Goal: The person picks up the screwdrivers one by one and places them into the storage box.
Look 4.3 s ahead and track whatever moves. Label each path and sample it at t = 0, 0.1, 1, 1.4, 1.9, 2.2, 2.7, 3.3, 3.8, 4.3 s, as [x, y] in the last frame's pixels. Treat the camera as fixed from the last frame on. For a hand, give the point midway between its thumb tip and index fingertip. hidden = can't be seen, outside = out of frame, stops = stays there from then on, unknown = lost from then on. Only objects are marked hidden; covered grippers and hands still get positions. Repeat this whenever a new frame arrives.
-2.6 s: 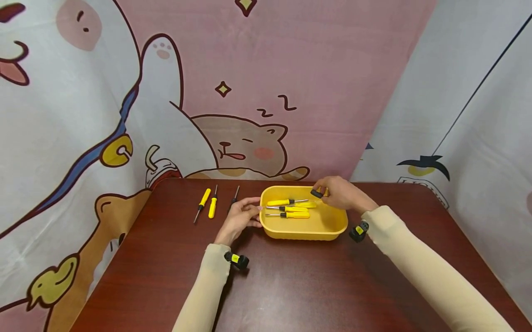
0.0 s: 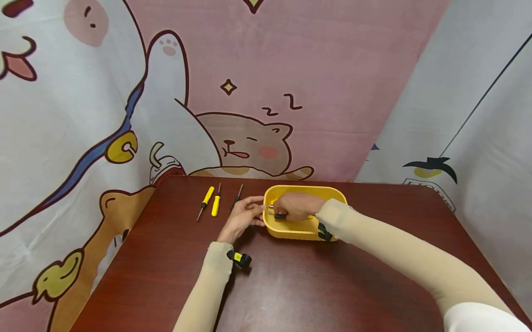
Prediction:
right hand: [288, 217] [288, 218] [289, 214] [288, 215] [286, 207] [291, 200] [310, 189] [328, 182] [344, 184] [354, 193]

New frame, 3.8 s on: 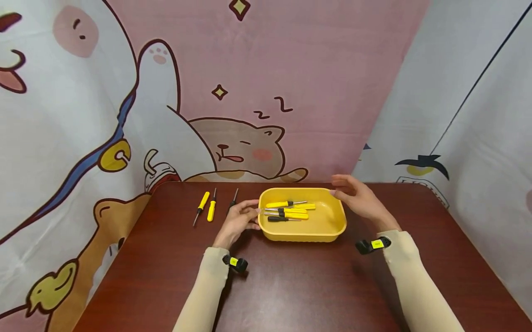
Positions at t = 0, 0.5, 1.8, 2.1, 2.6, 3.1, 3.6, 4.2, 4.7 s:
left hand: [266, 206] [266, 207] [263, 203] [259, 197] [239, 191] [221, 192] [212, 196] stops
right hand: [337, 185] [348, 193] [347, 207] stops

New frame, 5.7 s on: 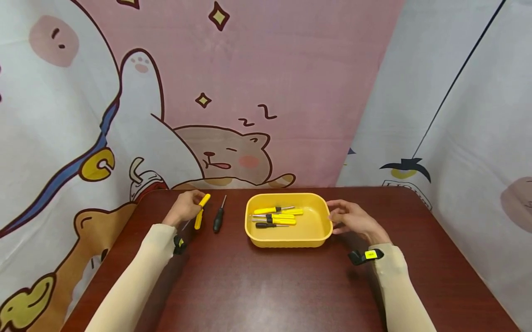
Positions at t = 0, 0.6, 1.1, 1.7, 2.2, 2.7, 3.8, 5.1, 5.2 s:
yellow-handled screwdriver: [199, 207] [206, 207] [212, 206] [222, 205] [232, 204] [244, 204] [267, 212] [281, 225] [281, 225]
left hand: [208, 203] [216, 201] [223, 200] [234, 199] [245, 200] [258, 200] [282, 210] [298, 224] [299, 225]

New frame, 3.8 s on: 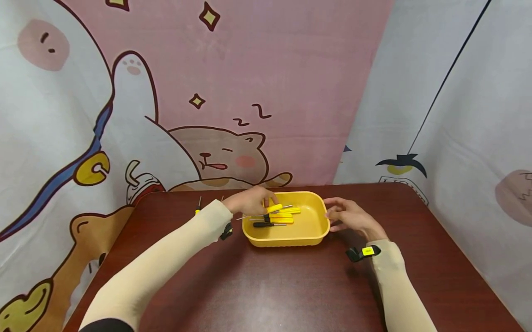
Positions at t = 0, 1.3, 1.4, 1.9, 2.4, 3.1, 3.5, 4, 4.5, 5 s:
yellow-handled screwdriver: [263, 211] [278, 224] [278, 224] [278, 228] stops
left hand: [279, 209] [295, 223] [296, 224] [295, 227] [292, 226] [299, 221] [301, 208] [294, 193] [269, 177] [242, 175]

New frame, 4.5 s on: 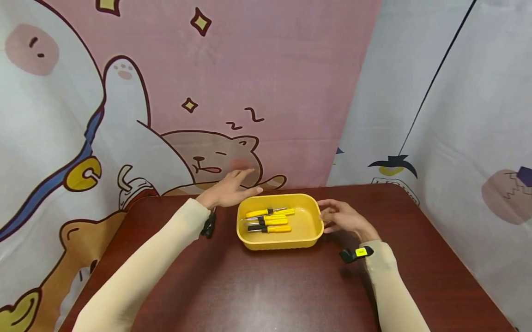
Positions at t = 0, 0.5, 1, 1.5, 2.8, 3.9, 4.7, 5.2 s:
yellow-handled screwdriver: [192, 216] [192, 216] [192, 216] [192, 216] [191, 219] [194, 217] [205, 213] [214, 210]
left hand: [263, 180] [236, 178] [221, 184] [207, 196] [198, 213] [202, 211] [215, 207] [224, 204]

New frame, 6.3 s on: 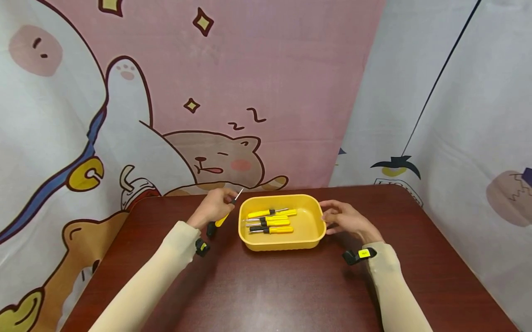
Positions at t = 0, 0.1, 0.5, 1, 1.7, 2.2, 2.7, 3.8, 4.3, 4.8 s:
yellow-handled screwdriver: [229, 207] [230, 207] [234, 206] [243, 207] [253, 216] [257, 222] [264, 224] [268, 233] stops
left hand: [242, 202] [243, 202] [247, 201] [255, 204] [267, 213] [274, 222] [282, 226] [280, 235] [280, 234] [286, 232]

